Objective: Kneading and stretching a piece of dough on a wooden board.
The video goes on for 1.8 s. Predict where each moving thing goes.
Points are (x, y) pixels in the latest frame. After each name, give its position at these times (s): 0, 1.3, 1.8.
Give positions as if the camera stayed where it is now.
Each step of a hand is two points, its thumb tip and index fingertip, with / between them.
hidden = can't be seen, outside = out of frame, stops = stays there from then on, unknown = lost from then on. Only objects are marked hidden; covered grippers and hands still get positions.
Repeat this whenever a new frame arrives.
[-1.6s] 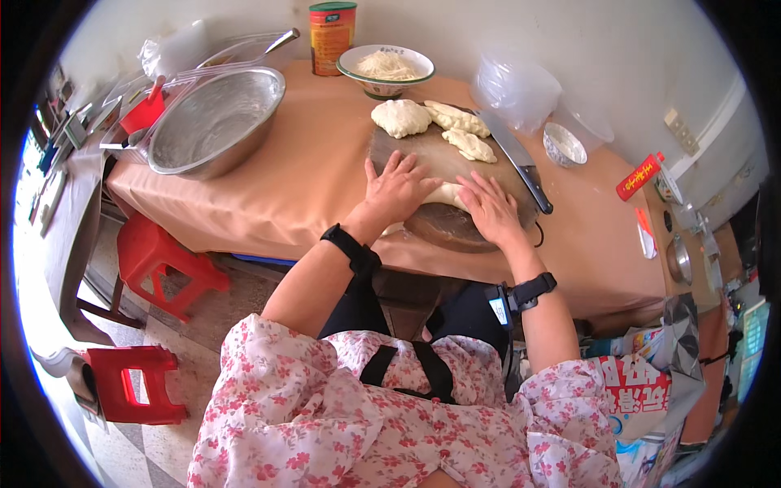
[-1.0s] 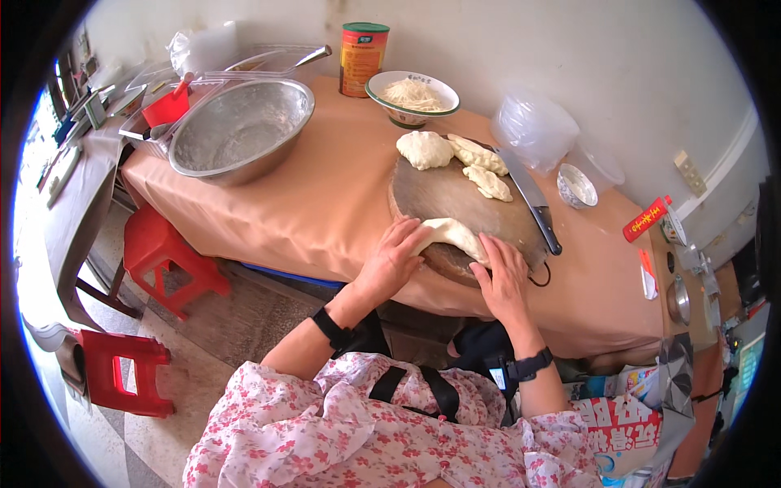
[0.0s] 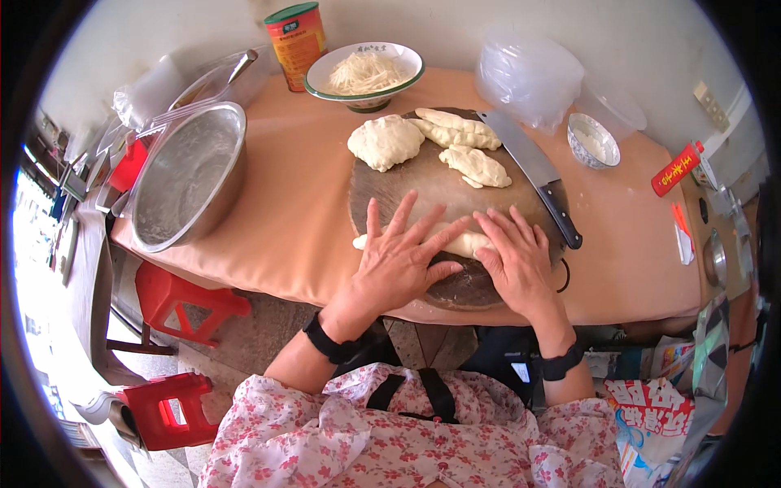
left hand: (458, 270)/(463, 221) (454, 272)/(453, 214) (453, 291)/(449, 221)
right hand: (478, 252)/(482, 216) (475, 257)/(483, 216) (471, 284)/(483, 235)

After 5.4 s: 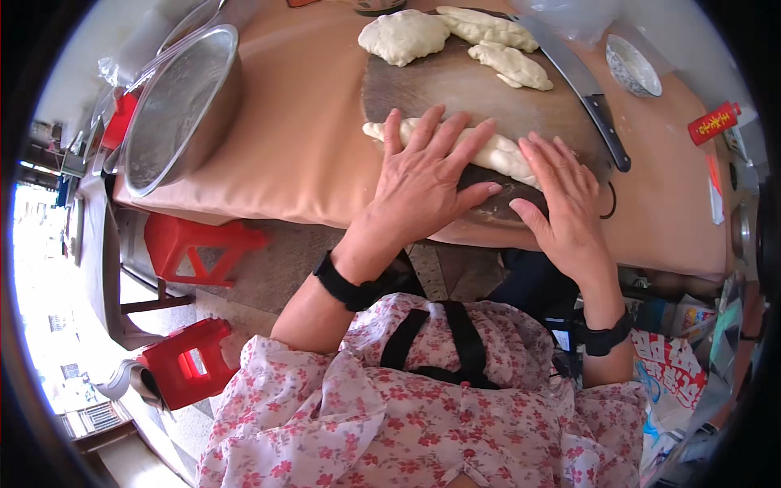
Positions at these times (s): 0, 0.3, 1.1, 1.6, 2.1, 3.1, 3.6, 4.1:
long dough roll: (473, 144) (483, 133) (479, 139) (481, 183) (499, 173) (487, 175) (487, 159) (486, 168)
left hand: (493, 188)/(489, 121) (501, 169)/(485, 103) (494, 167)/(486, 107) (472, 200)/(484, 158) (491, 196)/(500, 152) (505, 237)/(511, 154) (513, 214)/(512, 135) (509, 211)/(509, 135)
right hand: (517, 200)/(527, 144) (519, 156)/(528, 112) (517, 169)/(526, 123) (518, 216)/(528, 183) (528, 191)/(540, 156) (515, 202)/(521, 162) (520, 174)/(522, 141) (516, 181)/(519, 145)

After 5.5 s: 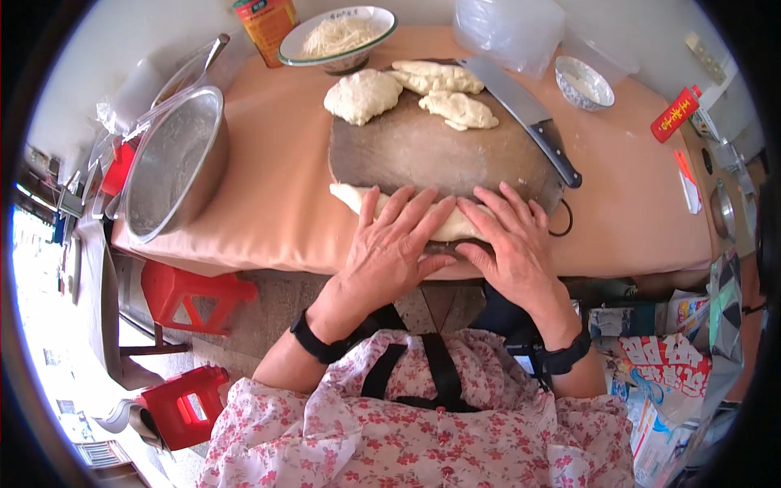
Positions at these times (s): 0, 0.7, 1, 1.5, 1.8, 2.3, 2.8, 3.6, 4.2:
long dough roll: (430, 220) (438, 217) (436, 208) (439, 177) (435, 206) (444, 177) (438, 193) (434, 202) (430, 216)
left hand: (444, 258)/(447, 197) (373, 204)/(376, 181) (432, 228)/(432, 178) (484, 211)/(472, 151) (469, 273)/(473, 194) (484, 221)/(471, 151) (468, 224)/(467, 172) (472, 252)/(464, 178) (469, 280)/(468, 200)
right hand: (464, 244)/(465, 201) (518, 221)/(519, 205) (515, 210)/(518, 189) (486, 193)/(490, 159) (480, 248)/(485, 201) (486, 196)/(492, 158) (469, 207)/(474, 160) (476, 205)/(473, 173) (473, 237)/(478, 199)

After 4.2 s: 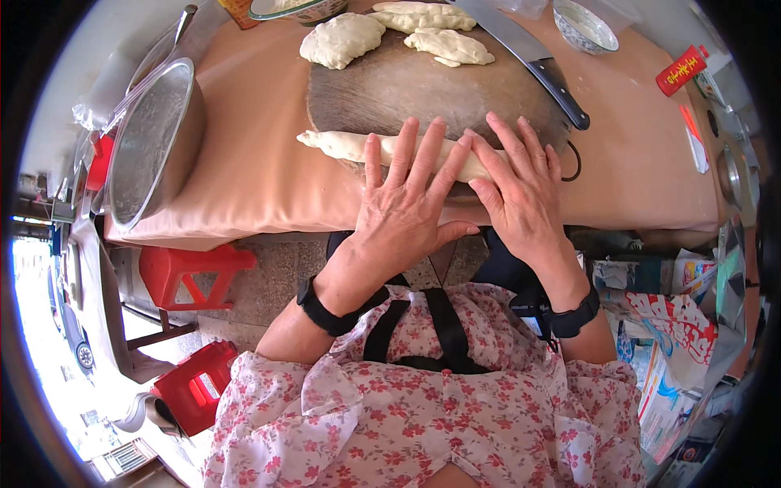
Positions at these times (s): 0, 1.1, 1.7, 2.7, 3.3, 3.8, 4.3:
long dough roll: (425, 157) (419, 122) (418, 143) (439, 105) (447, 121) (445, 151) (449, 113)
left hand: (471, 227)/(466, 138) (401, 112)/(385, 78) (407, 160)/(386, 104) (404, 94)/(397, 67) (467, 143)/(454, 88) (460, 209)/(459, 136) (475, 134)/(459, 84)
right hand: (474, 179)/(477, 138) (402, 139)/(411, 100) (407, 177)/(408, 122) (473, 97)/(478, 74) (473, 130)/(479, 101) (474, 179)/(482, 134) (478, 111)/(483, 80)

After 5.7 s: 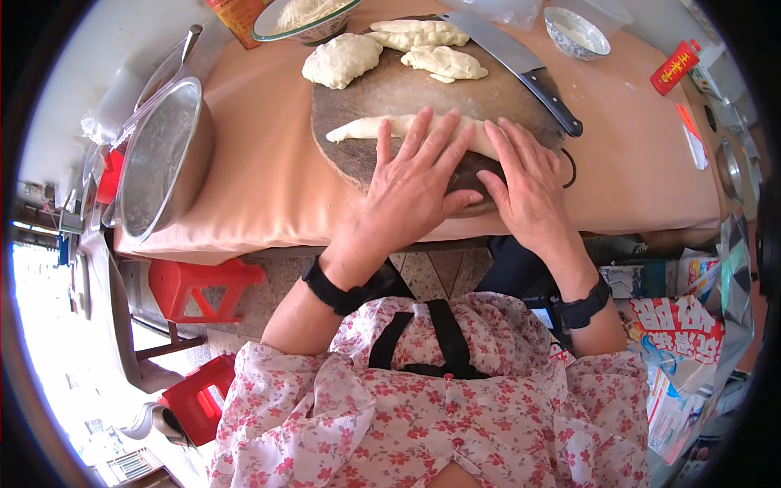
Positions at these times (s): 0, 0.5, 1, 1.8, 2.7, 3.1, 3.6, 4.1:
long dough roll: (444, 129) (448, 136) (450, 120) (449, 119) (431, 163) (431, 141) (425, 174) (436, 138)
left hand: (475, 198)/(469, 126) (470, 203)/(463, 126) (489, 161)/(459, 92) (480, 164)/(456, 92) (424, 191)/(408, 129) (425, 158)/(406, 103) (413, 214)/(398, 147) (444, 155)/(431, 103)
right hand: (484, 172)/(492, 125) (479, 175)/(491, 124) (478, 128)/(492, 99) (481, 127)/(492, 93) (455, 217)/(463, 159) (459, 162)/(466, 114) (451, 243)/(454, 184) (463, 157)/(476, 117)

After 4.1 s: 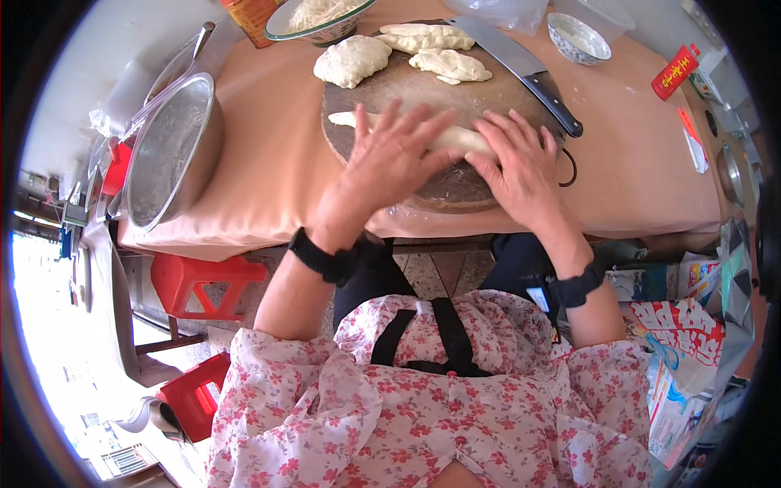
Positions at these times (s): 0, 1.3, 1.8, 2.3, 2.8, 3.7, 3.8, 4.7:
long dough roll: (444, 138) (447, 137) (441, 163) (448, 128) (442, 153) (431, 141) stops
left hand: (451, 154)/(440, 103) (473, 166)/(451, 107) (453, 224)/(452, 156) (478, 159)/(459, 105) (436, 183)/(423, 124) (401, 155)/(374, 102) (396, 135)/(373, 91) (362, 170)/(337, 125)
right hand: (470, 157)/(483, 119) (476, 157)/(489, 115) (473, 216)/(483, 160) (481, 150)/(488, 109) (467, 195)/(478, 141) (476, 170)/(487, 122) (484, 157)/(494, 113) (529, 175)/(541, 136)

